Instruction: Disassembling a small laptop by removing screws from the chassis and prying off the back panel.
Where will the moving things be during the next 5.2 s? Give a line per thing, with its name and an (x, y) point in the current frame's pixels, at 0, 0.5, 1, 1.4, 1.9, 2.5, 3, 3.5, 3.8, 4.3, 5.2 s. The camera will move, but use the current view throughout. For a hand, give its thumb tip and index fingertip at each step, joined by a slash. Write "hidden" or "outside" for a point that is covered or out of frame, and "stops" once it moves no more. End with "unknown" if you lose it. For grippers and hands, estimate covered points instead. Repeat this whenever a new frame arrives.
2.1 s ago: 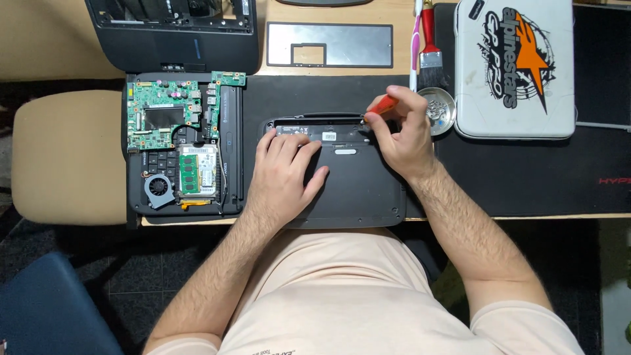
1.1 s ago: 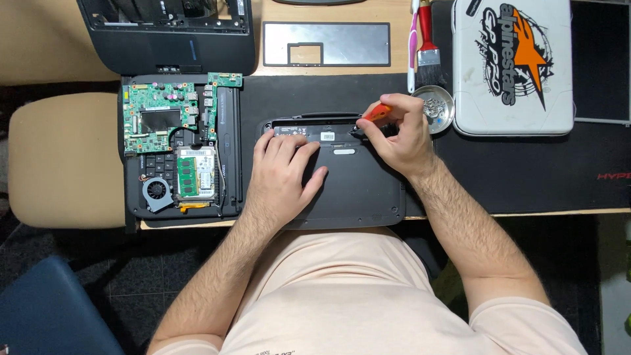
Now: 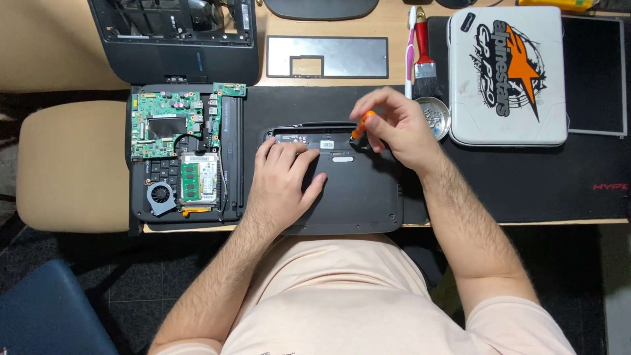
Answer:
orange-handled screwdriver: (362, 124) (359, 121) (362, 118) (363, 120) (369, 114) (363, 119) (362, 124) (362, 121) (367, 115) (475, 88) (345, 118)
left hand: (323, 174)/(316, 153) (323, 174)/(317, 153) (323, 173)/(317, 153) (323, 174)/(317, 152) (323, 174)/(317, 153) (322, 174)/(317, 153) (323, 174)/(317, 153) (323, 174)/(317, 153) (323, 174)/(317, 153) (322, 174)/(316, 153) (304, 174)/(265, 130)
right hand: (363, 115)/(364, 110) (375, 104)/(349, 105) (362, 120)/(362, 103) (350, 129)/(358, 101) (368, 111)/(368, 97) (362, 118)/(360, 106) (367, 126)/(354, 98) (348, 135)/(359, 107) (364, 116)/(365, 96) (458, 91)/(461, 82) (334, 133)/(342, 96)

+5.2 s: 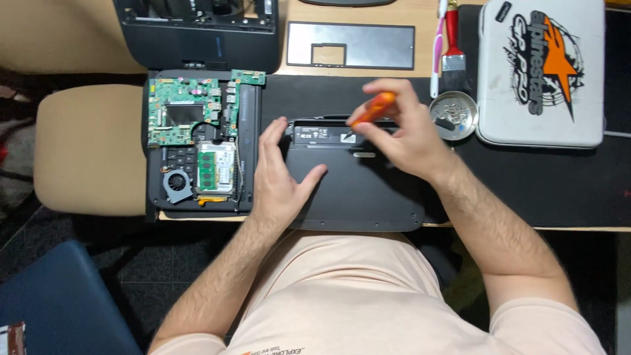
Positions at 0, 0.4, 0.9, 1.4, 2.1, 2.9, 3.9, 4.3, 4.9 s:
orange-handled screwdriver: (369, 111) (315, 111) (315, 114) (315, 115) (301, 118) (307, 114) stops
left hand: (322, 168)/(284, 121) (324, 166)/(294, 125) (322, 165)/(298, 129) stops
right hand: (356, 127)/(366, 89) (309, 122)/(309, 98) (309, 123)/(311, 102) (308, 123)/(310, 102) (305, 124)/(279, 101) (313, 102)/(291, 95) (308, 106)/(292, 107) (306, 110)/(298, 102) (310, 112)/(293, 97)

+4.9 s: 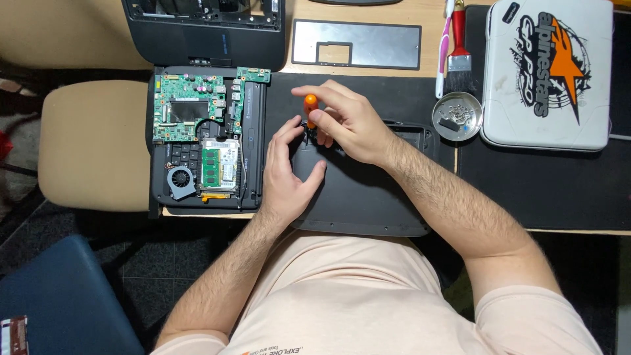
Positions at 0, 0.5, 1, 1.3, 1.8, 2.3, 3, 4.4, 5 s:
orange-handled screwdriver: (311, 109) (311, 116) (313, 110) (325, 101) (510, 86) (505, 88) (419, 117) (420, 126) (420, 122)
right hand: (314, 109)/(298, 94) (316, 109)/(301, 111) (315, 111)/(302, 98) (324, 102)/(316, 86) (486, 87)/(498, 81) (487, 86)/(477, 88) (404, 120)/(423, 101) (438, 118)/(423, 109) (439, 113)/(420, 114)

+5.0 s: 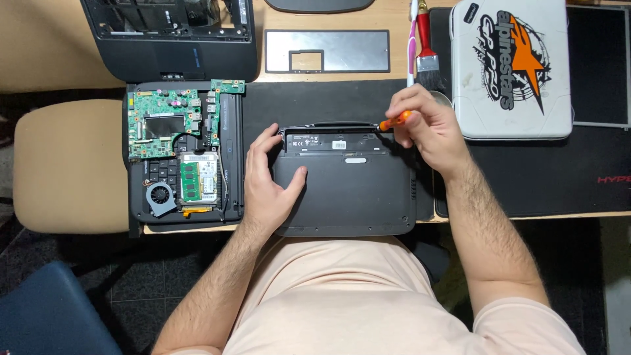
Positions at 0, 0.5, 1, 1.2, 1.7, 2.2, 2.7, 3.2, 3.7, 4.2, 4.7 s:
orange-handled screwdriver: (393, 121) (394, 120) (400, 114) (407, 113) (468, 82) (462, 77) (357, 106) (348, 126) (349, 125) (353, 124) (358, 126)
right hand: (410, 111)/(393, 113) (414, 108)/(391, 94) (387, 123)/(388, 106) (401, 113)/(399, 100) (449, 88)/(447, 81) (447, 78)/(451, 82) (347, 116)/(351, 87) (341, 128)/(341, 119) (348, 121)/(345, 116) (360, 119)/(342, 119) (357, 136)/(357, 109)

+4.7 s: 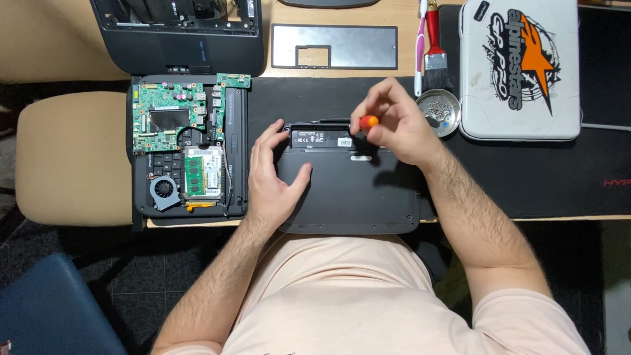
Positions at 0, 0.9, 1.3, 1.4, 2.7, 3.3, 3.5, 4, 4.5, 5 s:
orange-handled screwdriver: (365, 123) (357, 117) (364, 115) (365, 114) (363, 127) (367, 110) (360, 113) (436, 82) (467, 61) (385, 97)
right hand: (364, 134)/(364, 106) (354, 121)/(344, 110) (354, 119)/(350, 96) (354, 119)/(350, 96) (351, 146)/(360, 116) (358, 116)/(354, 98) (353, 119)/(348, 102) (444, 69)/(440, 62) (448, 72)/(454, 71) (362, 108)/(362, 91)

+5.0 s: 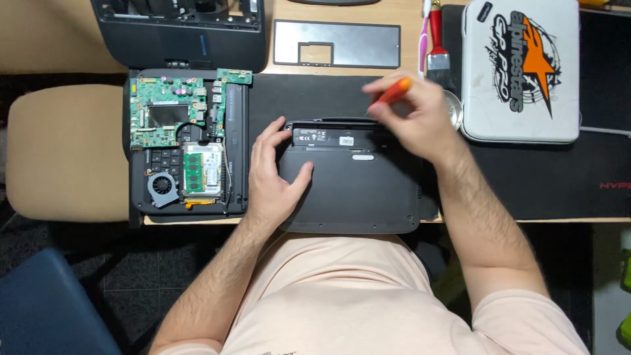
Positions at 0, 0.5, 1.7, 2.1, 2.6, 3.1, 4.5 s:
orange-handled screwdriver: (389, 96) (324, 116) (317, 125) (327, 120) (335, 121) (329, 118) (445, 81)
right hand: (366, 106)/(366, 89) (318, 119)/(319, 104) (319, 123)/(303, 120) (330, 123)/(325, 93) (327, 133)/(333, 105) (328, 120)/(322, 113) (458, 70)/(448, 64)

